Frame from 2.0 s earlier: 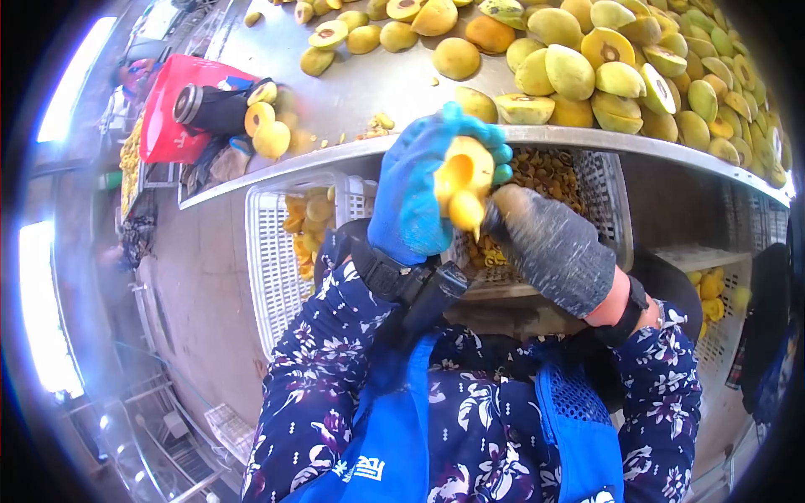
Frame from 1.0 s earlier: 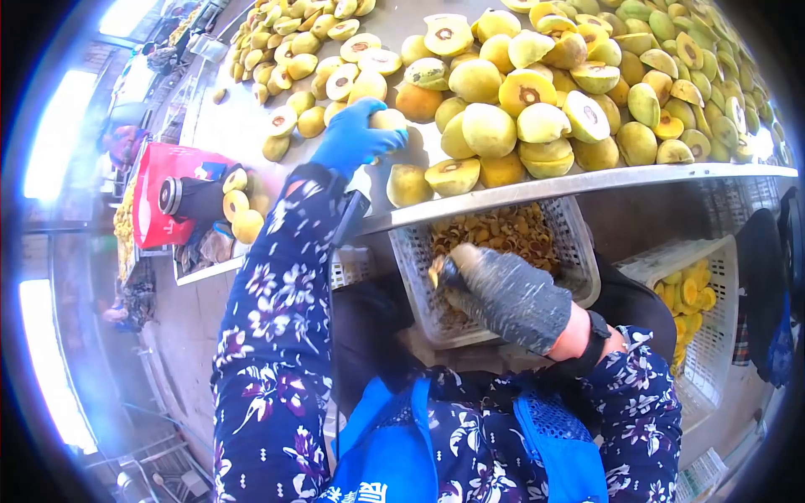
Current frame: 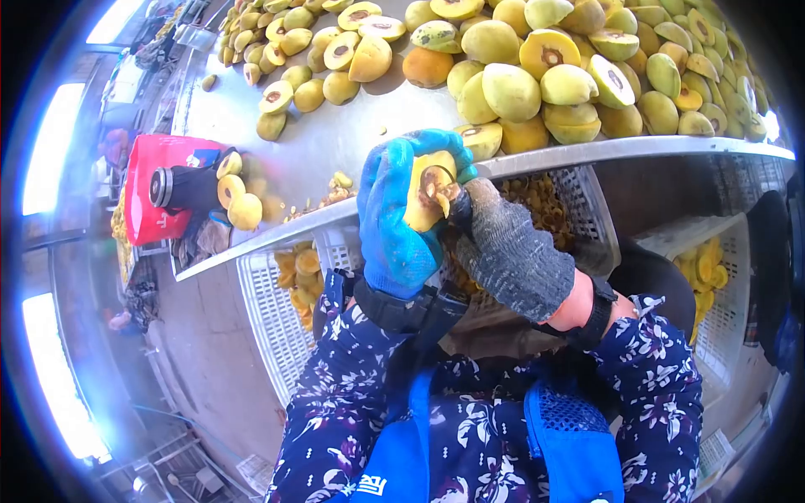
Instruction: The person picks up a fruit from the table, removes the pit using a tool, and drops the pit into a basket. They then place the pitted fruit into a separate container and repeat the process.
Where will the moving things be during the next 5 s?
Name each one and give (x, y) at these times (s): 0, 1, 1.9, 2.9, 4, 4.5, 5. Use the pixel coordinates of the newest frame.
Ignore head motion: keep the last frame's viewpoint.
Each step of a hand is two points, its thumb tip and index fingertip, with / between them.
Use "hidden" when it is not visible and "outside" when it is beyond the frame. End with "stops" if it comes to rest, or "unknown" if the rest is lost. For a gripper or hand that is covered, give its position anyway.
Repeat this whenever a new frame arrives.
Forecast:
black-handled pitting tool: (458, 207) (454, 238) (467, 287) (495, 254) (463, 199) (460, 212) (461, 232)
yellow peach half: (429, 190) (447, 208) (438, 234) hidden hidden hidden hidden
yellow peach half: (422, 152) (422, 152) (422, 152) (422, 152) (415, 177) (432, 191) (431, 198)
peach pit with yellow flesh: hidden hidden hidden hidden (416, 179) (436, 190) (433, 205)
left hand: (387, 148)/(436, 138) (419, 173)/(446, 168) (475, 252)/(488, 227) (359, 194)/(347, 161) (376, 138)/(419, 121) (406, 152)/(434, 140) (413, 154)/(450, 152)
right hand: (447, 225)/(458, 203) (440, 273)/(443, 229) (457, 334)/(453, 313) (516, 250)/(513, 246) (455, 233)/(458, 187) (456, 234)/(459, 205) (451, 269)/(448, 226)

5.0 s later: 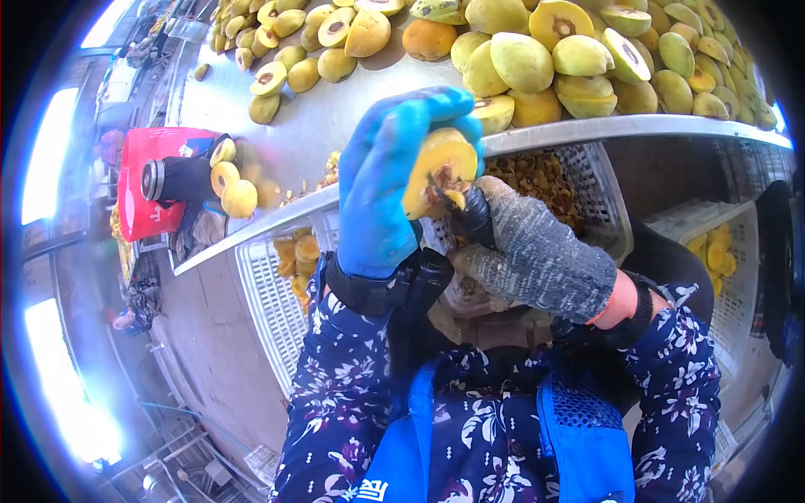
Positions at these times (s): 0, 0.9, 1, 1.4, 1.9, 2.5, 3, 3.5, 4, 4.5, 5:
black-handled pitting tool: (472, 211) (479, 259) (480, 275) (478, 270) (517, 242) (528, 207) (515, 222) (525, 213) (532, 205) (483, 212) (436, 178)
yellow peach half: (440, 170) (431, 204) (433, 216) (455, 221) (255, 261) hidden hidden hidden hidden hidden hidden
yellow peach half: (491, 113) (491, 113) (491, 113) (491, 113) (491, 113) (480, 109) (401, 116) (343, 118) (341, 140) (320, 156) (379, 162)
peach pit with yellow flesh: (441, 180) hidden hidden hidden (502, 244) (498, 189) (482, 206) (500, 196) (510, 177) hidden hidden
left hand: (418, 121)/(459, 121) (481, 204)/(495, 179) (483, 214)/(499, 188) (444, 157)/(507, 162) (235, 234)/(241, 214) (488, 115)/(474, 100) (437, 162)/(358, 76) (317, 155)/(335, 98) (304, 140)/(329, 117) (277, 145)/(315, 115) (321, 134)/(369, 108)
right hand: (461, 252)/(456, 205) (464, 313)/(450, 267) (467, 328)/(470, 315) (488, 355)/(465, 326) (536, 243)/(534, 238) (555, 220)/(547, 205) (546, 235)/(532, 211) (550, 211)/(545, 204) (527, 231)/(529, 204) (467, 254)/(472, 216) (436, 212)/(441, 165)

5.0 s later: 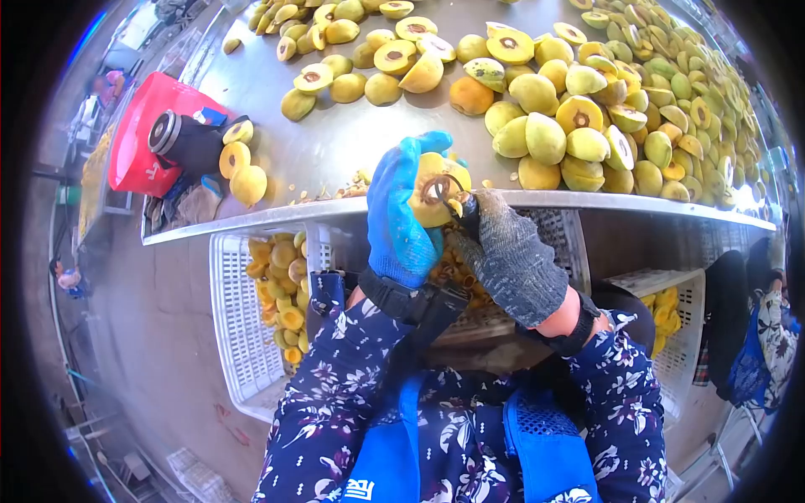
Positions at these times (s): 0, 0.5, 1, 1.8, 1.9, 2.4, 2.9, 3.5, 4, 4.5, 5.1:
black-handled pitting tool: (467, 214) (477, 216) (480, 225) (485, 235) (481, 241) (486, 257) (486, 258) (477, 246) (475, 243) (467, 236) (475, 250)
yellow peach half: (438, 190) (473, 193) (492, 200) (497, 205) (500, 207) (507, 223) (512, 216) (507, 208) (504, 210) (495, 198) (512, 208)
left hand: (397, 151)/(436, 144) (444, 154)/(469, 148) (453, 159)/(476, 158) (462, 161)/(488, 165) (468, 164)/(491, 170) (492, 185)/(500, 190) (499, 192)/(506, 188) (488, 181)/(494, 174) (483, 181)/(481, 173) (472, 171)/(477, 166) (491, 182)/(497, 171)
right hand: (460, 241)/(472, 205) (466, 239)/(477, 202) (476, 238)/(481, 220) (466, 256)/(481, 220) (467, 263)/(481, 231) (470, 286)/(477, 246) (468, 289)/(472, 254) (461, 273)/(474, 240) (461, 274)/(465, 241) (456, 264)/(463, 231) (462, 283)/(455, 251)

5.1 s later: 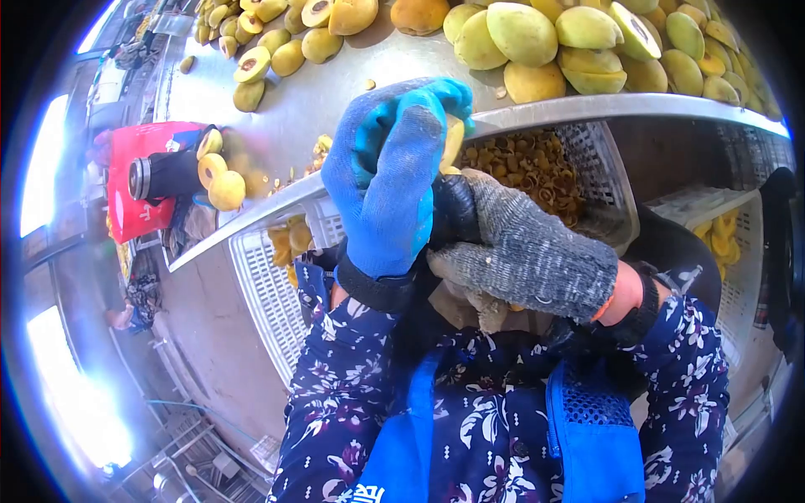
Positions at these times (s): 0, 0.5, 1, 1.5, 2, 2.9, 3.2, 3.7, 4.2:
black-handled pitting tool: (454, 205) (491, 270) (490, 288) (475, 268) (483, 263) (483, 237) (484, 222) (477, 189) (478, 234)
yellow peach half: (450, 142) (444, 202) (464, 201) (421, 180) (449, 178) hidden hidden hidden hidden
yellow peach half: (252, 64) (252, 64) (252, 64) (252, 64) (252, 64) (252, 64) (254, 57) (370, 79) (370, 79)
yellow peach half: (249, 94) (249, 94) (249, 94) (249, 94) (249, 94) (249, 94) (260, 87) (298, 128) (298, 128)
left hand: (419, 110)/(433, 91) (501, 211)/(507, 188) (516, 228)/(516, 185) (484, 193)/(499, 156) (470, 156)/(517, 151) (221, 104)/(203, 95) (268, 41)/(266, 44) outside outside
right hand: (440, 255)/(430, 210) (469, 320)/(453, 285) (479, 365)/(461, 320) (453, 335)/(458, 304) (474, 357)/(470, 329) (515, 240)/(506, 228) (510, 226)/(499, 209) (499, 203)/(488, 169) (497, 253)/(490, 214)

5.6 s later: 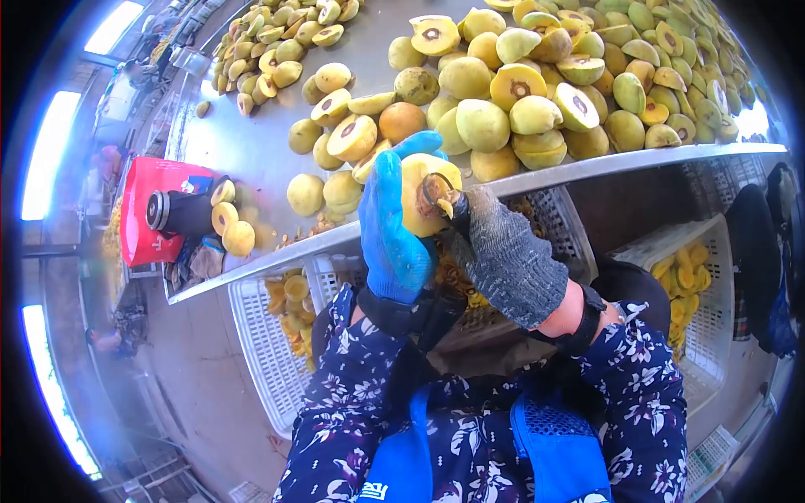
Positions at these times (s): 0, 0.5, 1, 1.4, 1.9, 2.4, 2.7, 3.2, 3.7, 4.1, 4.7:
black-handled pitting tool: (455, 211) (446, 216) (446, 226) (450, 250) (447, 272) (444, 286) (445, 266) (475, 272) (456, 282) (443, 243) (452, 224)
yellow peach half: (342, 191) (342, 191) (342, 191) (342, 191) (342, 191) (342, 191) (342, 191) (342, 191) (350, 177) (351, 193) (423, 213)
yellow peach half: (429, 194) (421, 199) (423, 207) (433, 218) (427, 230) (432, 232) (428, 209) (281, 256) hidden hidden hidden
left hand: (378, 162)/(425, 142) (388, 164)/(420, 141) (387, 169)/(422, 147) (423, 176)/(450, 171) (452, 220)/(467, 209) (454, 230)/(471, 220) (390, 164)/(439, 164) (270, 229)/(277, 212) (361, 197)/(349, 170) (311, 169)/(357, 154) (378, 174)/(443, 159)
right hand: (454, 234)/(458, 206) (442, 235)/(453, 216) (432, 251)/(446, 221) (435, 282)/(443, 240) (436, 304)/(433, 261) (438, 334)/(435, 325) (440, 297)/(434, 274) (498, 270)/(494, 264) (483, 281)/(475, 275) (436, 276)/(443, 242) (451, 249)/(454, 218)

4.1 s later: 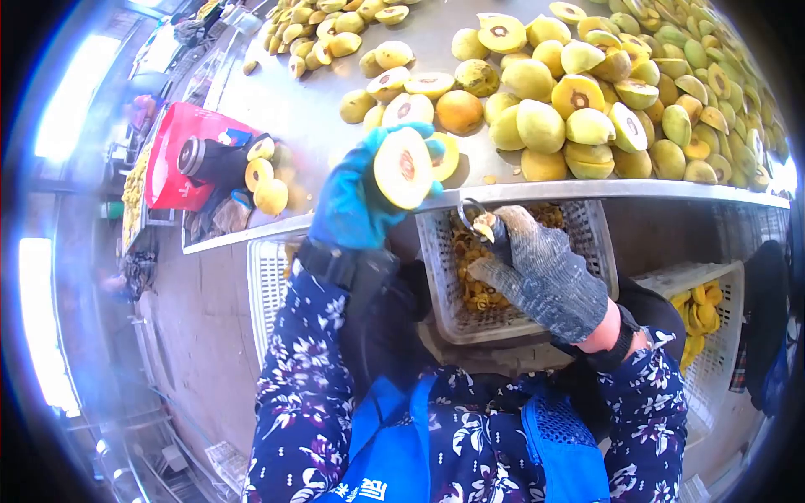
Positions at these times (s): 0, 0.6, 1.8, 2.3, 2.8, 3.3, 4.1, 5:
black-handled pitting tool: (491, 231) (500, 215) (493, 242) (488, 271) (492, 256) (510, 273) (520, 192) (496, 199)
yellow peach half: (443, 156) (443, 156) (443, 156) (443, 156) (443, 156) (443, 156) (480, 159) (477, 176)
yellow peach half: (404, 167) (480, 197) (491, 208) (496, 238) (489, 203) (303, 247) hidden hidden
left hand: (373, 133)/(419, 129) (445, 150)/(506, 150) (487, 175)/(507, 174) (512, 211)/(522, 220) (463, 149)/(514, 173) (310, 220)/(310, 201) (482, 175)/(473, 147) (435, 133)/(487, 130)
right hand: (478, 263)/(490, 231) (494, 239)/(503, 210) (472, 276)/(484, 225) (472, 303)/(473, 276) (482, 285)/(484, 243) (531, 275)/(529, 267) (499, 230)/(507, 189) (486, 219)/(499, 197)

